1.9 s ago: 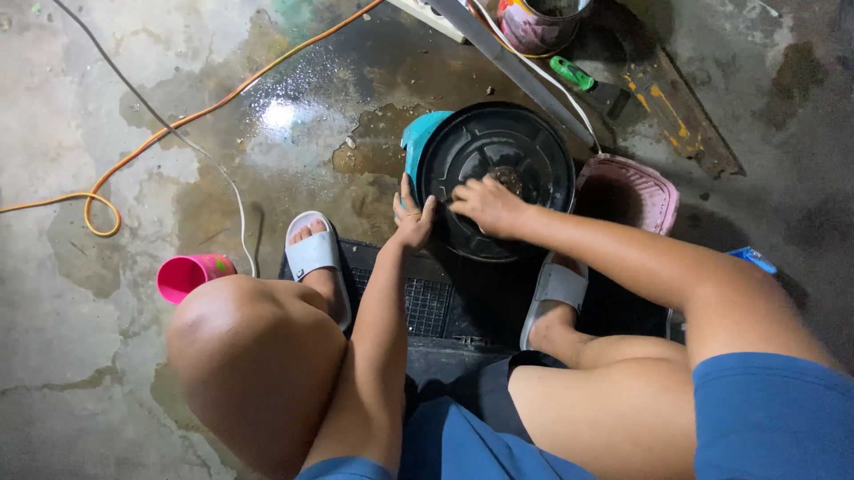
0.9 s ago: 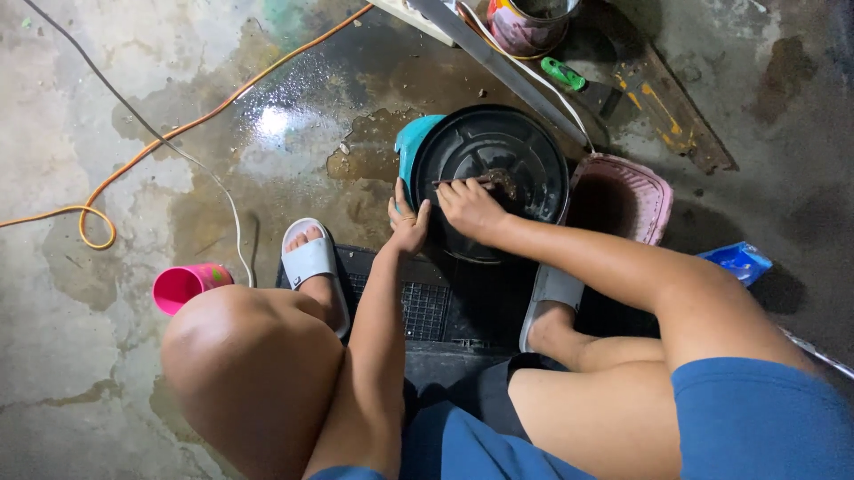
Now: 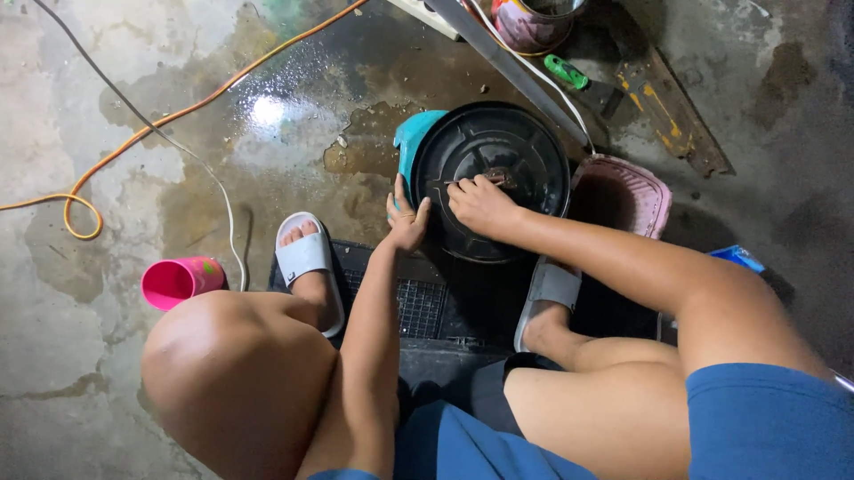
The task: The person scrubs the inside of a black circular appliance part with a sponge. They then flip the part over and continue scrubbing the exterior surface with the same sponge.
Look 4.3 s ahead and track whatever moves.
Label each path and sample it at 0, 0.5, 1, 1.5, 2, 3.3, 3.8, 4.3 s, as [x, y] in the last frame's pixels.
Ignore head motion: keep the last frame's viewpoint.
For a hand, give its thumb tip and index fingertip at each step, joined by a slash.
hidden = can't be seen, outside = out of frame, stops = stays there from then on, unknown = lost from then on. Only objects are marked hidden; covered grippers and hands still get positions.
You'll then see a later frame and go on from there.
folded reddish-brown scouring pad: [480, 180] [491, 210] [487, 204] hidden hidden [469, 143] [481, 136] [521, 127]
right hand: [459, 202]/[456, 195] [483, 231]/[478, 226] [484, 224]/[469, 217] [478, 171]/[467, 157] [494, 167]/[472, 149] [470, 175]/[438, 174] [480, 187]/[441, 162] [486, 151]/[462, 124]

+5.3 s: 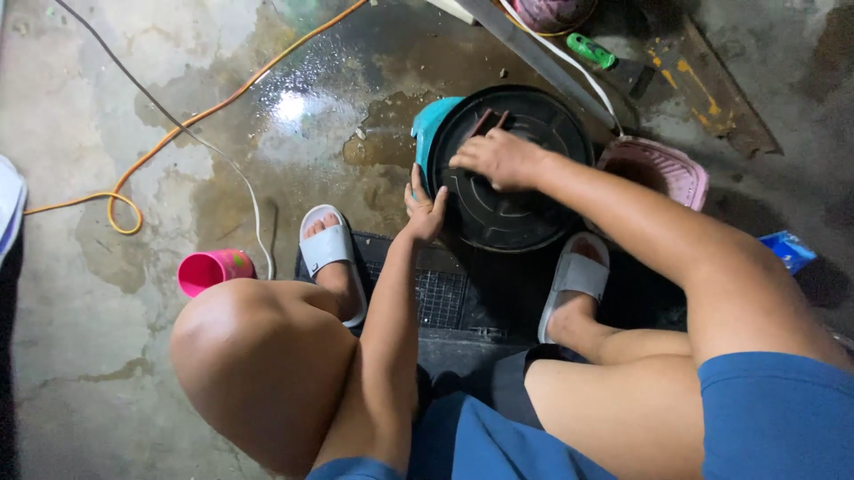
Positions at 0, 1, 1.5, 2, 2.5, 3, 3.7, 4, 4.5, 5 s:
folded reddish-brown scouring pad: [487, 124] [492, 151] [548, 111] [504, 138] [523, 124] [528, 131] [521, 127] [518, 120] [524, 136] [517, 120]
right hand: [494, 168]/[454, 153] [488, 199]/[448, 182] [523, 137]/[511, 128] [495, 145]/[493, 136] [510, 156]/[486, 142] [522, 168]/[497, 145] [501, 178]/[487, 162] [497, 171]/[483, 154] [501, 179]/[483, 165] [495, 168]/[478, 152]

